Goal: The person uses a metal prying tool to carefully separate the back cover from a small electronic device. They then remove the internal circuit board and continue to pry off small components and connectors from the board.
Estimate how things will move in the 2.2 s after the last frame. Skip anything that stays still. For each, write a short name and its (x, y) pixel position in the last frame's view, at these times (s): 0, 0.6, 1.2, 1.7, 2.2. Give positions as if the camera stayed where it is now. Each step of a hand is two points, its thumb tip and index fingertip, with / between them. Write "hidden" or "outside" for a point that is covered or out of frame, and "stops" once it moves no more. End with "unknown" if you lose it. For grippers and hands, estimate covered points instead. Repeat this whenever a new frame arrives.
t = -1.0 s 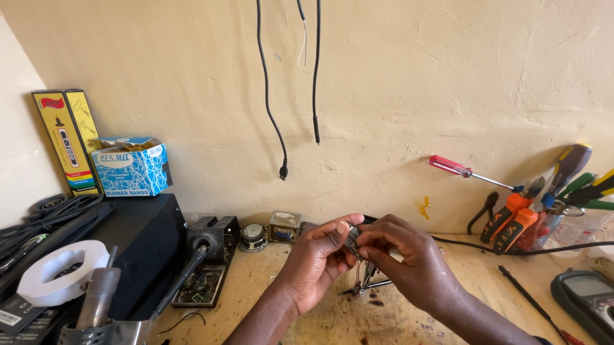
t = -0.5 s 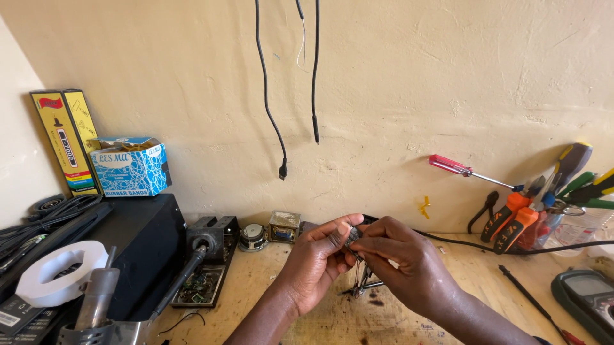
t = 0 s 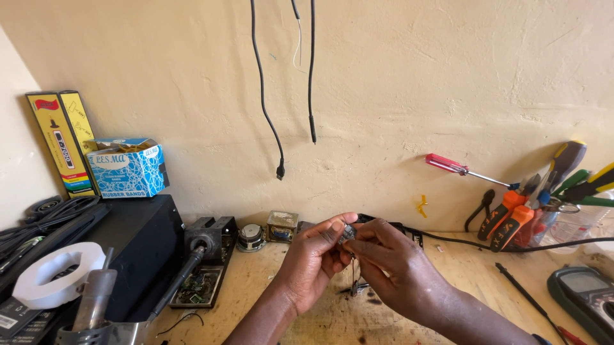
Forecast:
small circuit board with attached display and wires: (347, 235) (349, 231) (363, 235) stops
left hand: (342, 225)/(355, 216) (341, 241)/(353, 215) (353, 239)/(359, 235) (350, 240)/(363, 247) (356, 241)/(362, 241)
right hand: (360, 252)/(344, 245) (363, 245)/(348, 236) (365, 238)/(365, 210) (364, 234)/(362, 220) (362, 238)/(359, 221)

